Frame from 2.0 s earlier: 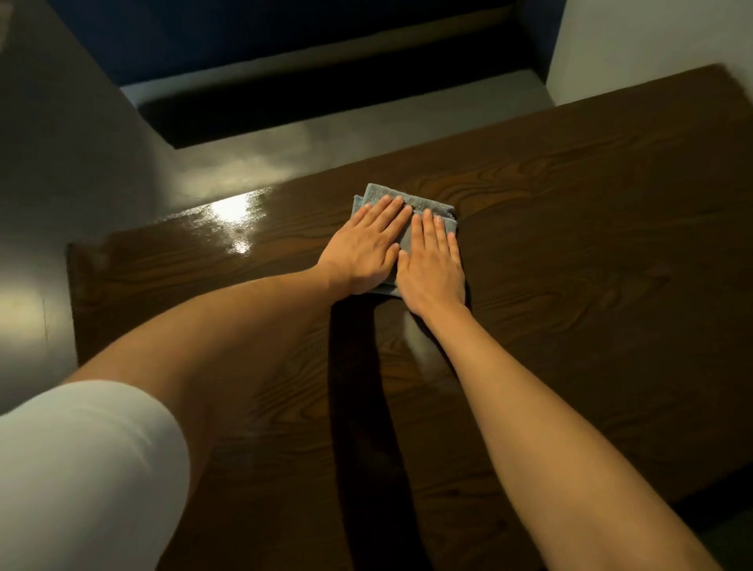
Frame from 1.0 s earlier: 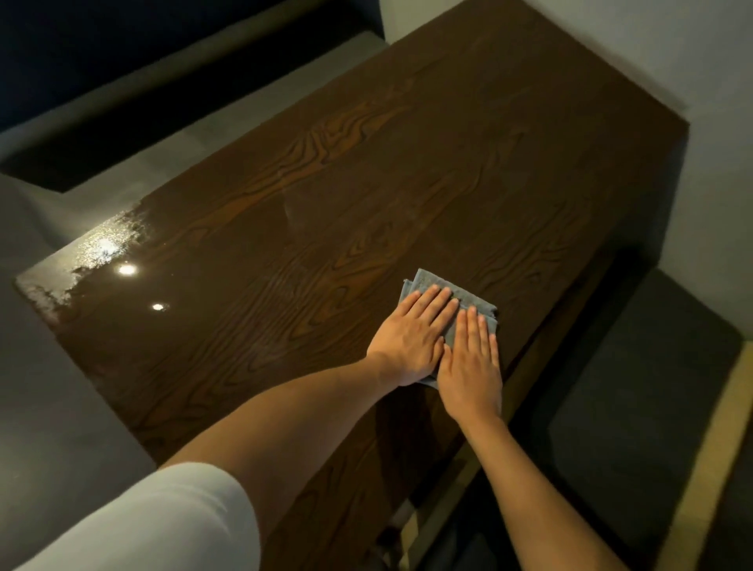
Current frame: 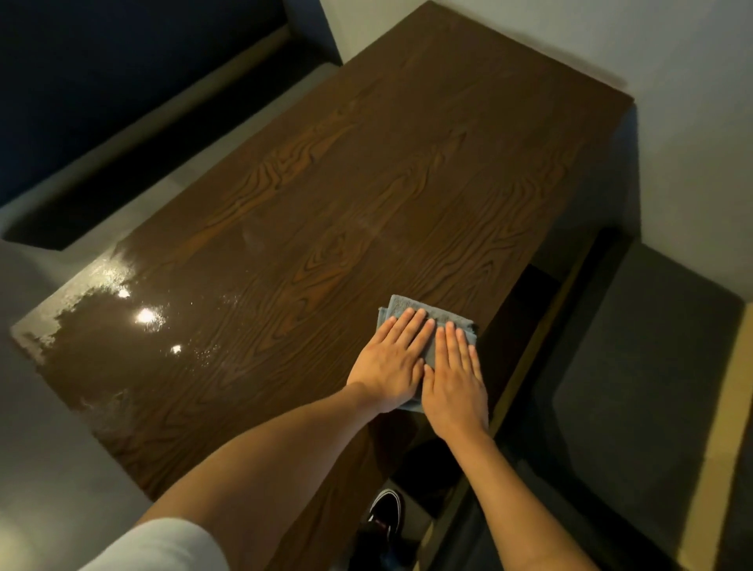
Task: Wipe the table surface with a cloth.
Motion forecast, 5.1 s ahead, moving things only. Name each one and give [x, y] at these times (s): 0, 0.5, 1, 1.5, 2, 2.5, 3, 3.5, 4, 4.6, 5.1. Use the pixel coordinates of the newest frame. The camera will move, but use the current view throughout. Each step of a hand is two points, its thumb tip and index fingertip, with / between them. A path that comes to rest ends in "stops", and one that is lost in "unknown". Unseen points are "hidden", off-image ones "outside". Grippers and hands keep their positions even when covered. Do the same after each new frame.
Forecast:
folded gray-blue cloth: [425, 356] [366, 254] [238, 200] [183, 249] [271, 315] [390, 396] [333, 483] [265, 415] [143, 311] [42, 329] [89, 389]
left hand: [428, 355]/[432, 316] [361, 253]/[372, 226] [233, 198]/[238, 172] [174, 245]/[181, 216] [270, 313]/[277, 277] [389, 399]/[406, 361] [334, 484]/[352, 437] [261, 416]/[279, 373] [134, 310]/[149, 275] [29, 327]/[46, 294] [80, 393]/[100, 352]
right hand: [428, 362]/[444, 331] [364, 262]/[384, 234] [236, 203]/[251, 176] [183, 251]/[197, 220] [270, 322]/[289, 288] [387, 408]/[415, 376] [327, 501]/[362, 451] [259, 423]/[288, 388] [133, 318]/[158, 284] [39, 331]/[59, 294] [90, 398]/[110, 354]

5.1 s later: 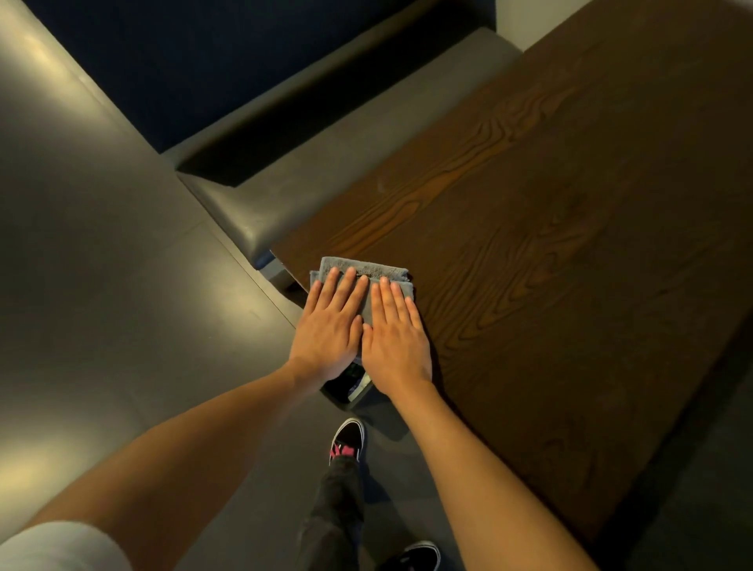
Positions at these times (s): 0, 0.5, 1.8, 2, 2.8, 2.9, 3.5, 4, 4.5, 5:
folded gray-blue cloth: [362, 312] [468, 415] [628, 455] [644, 428] [540, 336] [510, 315] [445, 204] [370, 196] [298, 250] [311, 286]
left hand: [368, 313]/[363, 279] [472, 422]/[470, 374] [650, 466]/[663, 425] [666, 434]/[680, 400] [544, 333]/[553, 296] [513, 311]/[522, 275] [442, 197]/[451, 170] [367, 191]/[372, 162] [291, 247]/[293, 217] [301, 293]/[280, 265]
right hand: [365, 320]/[380, 282] [476, 433]/[491, 390] [641, 465]/[670, 444] [659, 438]/[685, 419] [551, 333]/[570, 306] [517, 315]/[538, 286] [448, 202]/[467, 179] [374, 191]/[391, 165] [301, 248]/[310, 215] [306, 294]/[303, 258]

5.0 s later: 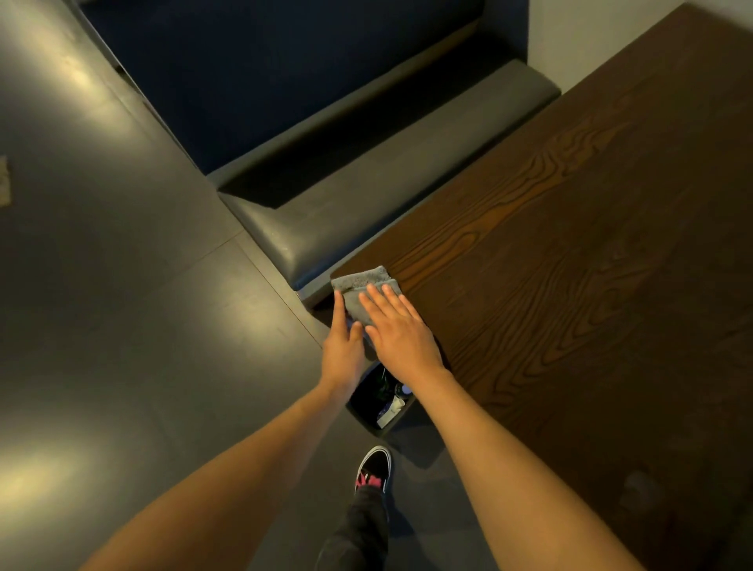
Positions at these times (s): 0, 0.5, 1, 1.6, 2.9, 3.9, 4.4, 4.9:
folded gray-blue cloth: [371, 316] [472, 425] outside outside [529, 322] [527, 386] [405, 299] [369, 270]
left hand: [362, 323]/[339, 293] [451, 433]/[470, 444] outside outside [533, 333]/[518, 297] [535, 394]/[498, 370] [412, 304]/[381, 281] [369, 267]/[344, 247]
right hand: [367, 324]/[364, 288] [472, 446]/[466, 404] outside/[600, 551] outside [543, 312]/[536, 283] [541, 380]/[516, 357] [418, 293]/[399, 270] [380, 258]/[365, 239]

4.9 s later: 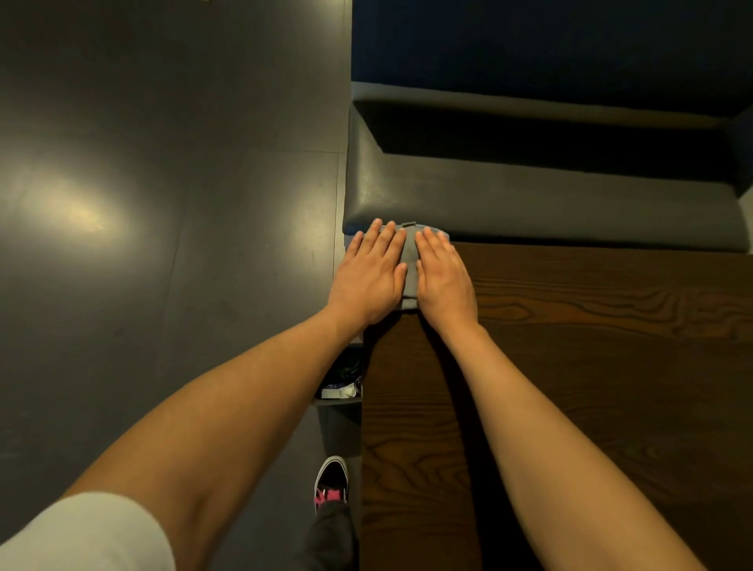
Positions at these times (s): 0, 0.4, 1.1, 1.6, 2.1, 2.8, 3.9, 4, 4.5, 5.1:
folded gray-blue cloth: [404, 265] [406, 307] [434, 505] outside outside outside [487, 298] [486, 286] [518, 279] [618, 318]
left hand: [405, 262]/[400, 227] [409, 317]/[396, 275] [440, 533]/[415, 471] outside outside outside/[522, 549] [490, 314]/[476, 271] [488, 296]/[473, 256] [517, 287]/[507, 248] [629, 333]/[603, 291]
right hand: [423, 262]/[424, 235] [422, 313]/[422, 281] [452, 508]/[444, 465] outside outside outside/[548, 550] [502, 310]/[500, 273] [499, 294]/[498, 258] [534, 286]/[532, 251] [631, 328]/[628, 291]

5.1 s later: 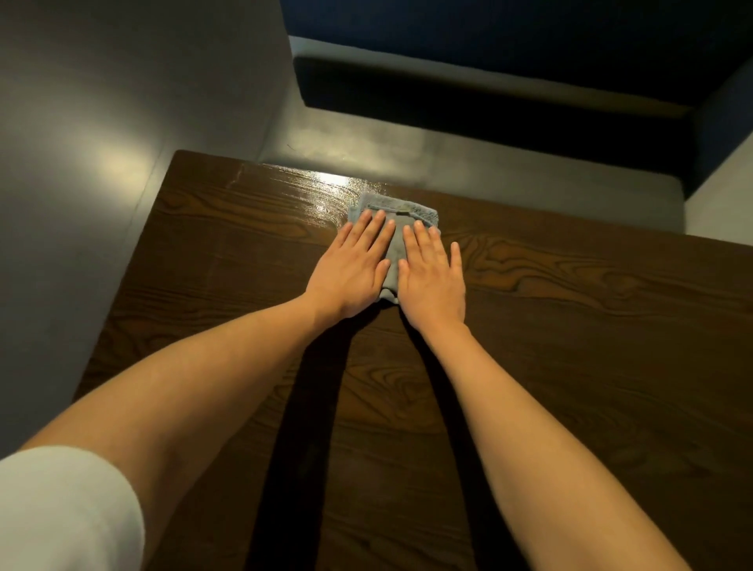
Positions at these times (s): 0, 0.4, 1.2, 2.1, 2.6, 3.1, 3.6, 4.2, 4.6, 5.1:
folded gray-blue cloth: [393, 248] [365, 312] [348, 265] [278, 441] [252, 559] outside [395, 511] [396, 325] [424, 226] [471, 232]
left hand: [387, 259]/[387, 222] [357, 327]/[356, 283] [337, 276]/[343, 236] [262, 462]/[273, 405] outside/[250, 516] outside/[352, 543] [387, 534]/[385, 474] [388, 339]/[390, 296] [419, 229]/[417, 196] [467, 235]/[464, 200]
right hand: [405, 260]/[413, 226] [377, 325]/[385, 286] [357, 277]/[368, 244] [292, 459]/[305, 413] outside/[283, 529] outside/[385, 555] [413, 538]/[414, 481] [410, 342]/[417, 305] [436, 234]/[443, 202] [483, 239]/[492, 207]

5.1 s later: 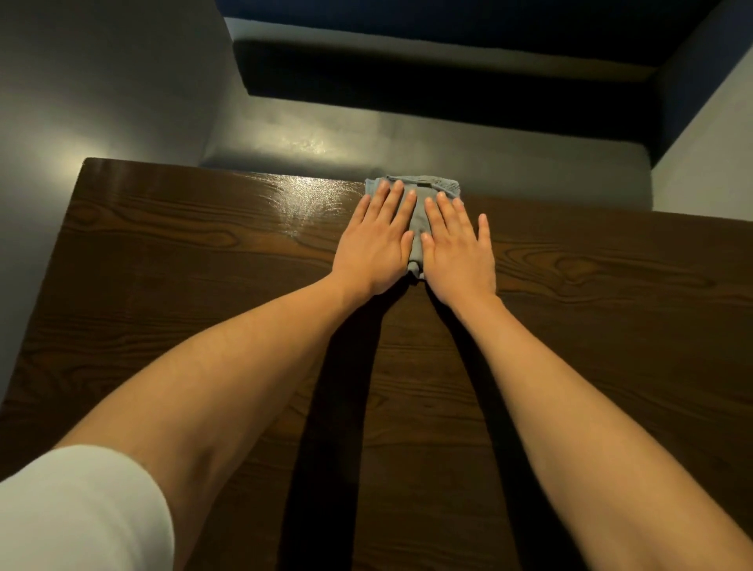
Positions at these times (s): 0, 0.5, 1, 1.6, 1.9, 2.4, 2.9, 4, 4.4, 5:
folded gray-blue cloth: [415, 226] [414, 310] [400, 477] outside outside [456, 554] [465, 421] [519, 232] [549, 272] [539, 454]
left hand: [409, 230]/[406, 191] [407, 324]/[401, 279] [392, 499]/[387, 440] outside outside outside/[445, 513] [465, 440]/[452, 384] [513, 238]/[512, 197] [542, 284]/[537, 241] [536, 475]/[521, 417]
right hand: [428, 233]/[435, 197] [429, 324]/[434, 282] [417, 497]/[422, 445] outside outside outside/[477, 519] [480, 438]/[485, 390] [533, 241]/[538, 204] [565, 286]/[568, 247] [558, 471]/[556, 419]

